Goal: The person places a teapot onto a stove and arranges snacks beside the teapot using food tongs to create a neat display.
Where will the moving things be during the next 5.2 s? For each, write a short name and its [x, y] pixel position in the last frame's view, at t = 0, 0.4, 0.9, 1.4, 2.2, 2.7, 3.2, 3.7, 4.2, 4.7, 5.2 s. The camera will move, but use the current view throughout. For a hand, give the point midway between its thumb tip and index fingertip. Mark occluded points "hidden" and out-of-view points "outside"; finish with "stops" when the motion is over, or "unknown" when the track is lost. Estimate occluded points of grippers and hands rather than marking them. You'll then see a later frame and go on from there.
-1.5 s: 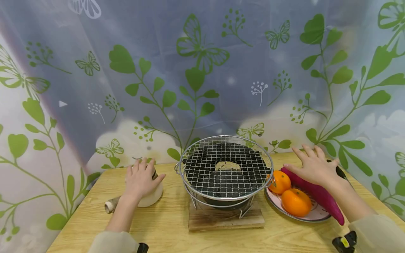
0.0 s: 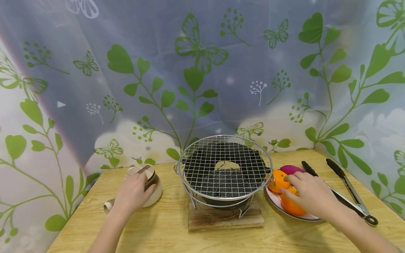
left hand: [153, 183] [145, 185] [134, 190] [130, 197] stops
right hand: [279, 186] [274, 196] [266, 204] [260, 214] [254, 224] [252, 227] stops

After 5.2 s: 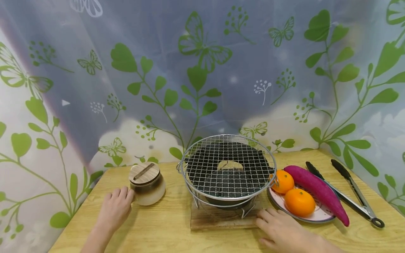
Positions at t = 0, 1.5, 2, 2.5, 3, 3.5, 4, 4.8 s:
ceramic teapot with wooden lid: [147, 184] [146, 182] [150, 177] [151, 167] [154, 155] [155, 145] [162, 138] [177, 130]
left hand: [133, 194] [132, 193] [135, 188] [134, 179] [136, 168] [137, 158] [145, 150] [158, 142]

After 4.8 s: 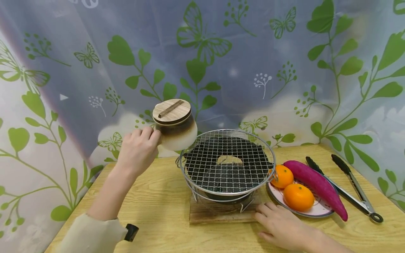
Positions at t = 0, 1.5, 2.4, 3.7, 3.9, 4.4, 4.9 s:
ceramic teapot with wooden lid: [175, 125] [201, 128] stops
left hand: [156, 137] [182, 138] [182, 138] [183, 138] [185, 137] stops

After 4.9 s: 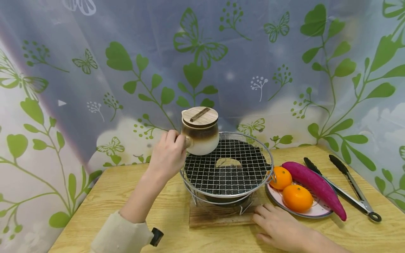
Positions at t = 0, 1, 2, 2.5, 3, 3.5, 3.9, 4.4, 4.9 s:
left hand: [184, 143] [182, 143] [163, 162] [169, 186] [184, 210] [192, 218] [194, 219] stops
right hand: [253, 223] [253, 223] [253, 223] [253, 223] [254, 223] [262, 215] [274, 203] [292, 190] [310, 182]

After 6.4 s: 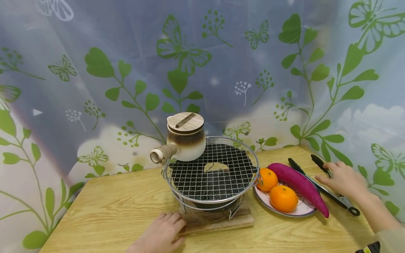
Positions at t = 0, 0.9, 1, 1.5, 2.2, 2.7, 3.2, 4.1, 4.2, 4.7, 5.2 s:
right hand: [313, 169] [313, 174] [313, 174] [315, 175] [315, 175] [315, 175] [315, 176] [316, 176] [316, 176] [321, 177] [322, 178]

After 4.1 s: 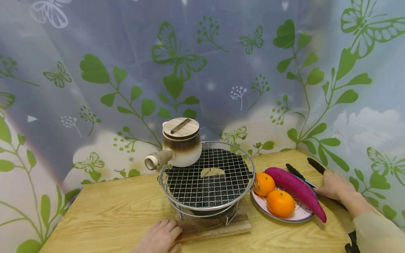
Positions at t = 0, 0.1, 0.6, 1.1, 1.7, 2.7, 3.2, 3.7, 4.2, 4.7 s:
black-tipped metal tongs: [326, 192] [327, 192] [331, 193] [332, 193] [334, 191] [336, 189] [337, 185] [337, 185] [330, 182] [322, 182]
right hand: [313, 179] [314, 180] [319, 180] [319, 182] [321, 184] [324, 187] [325, 185] [326, 185] [320, 177] [314, 177]

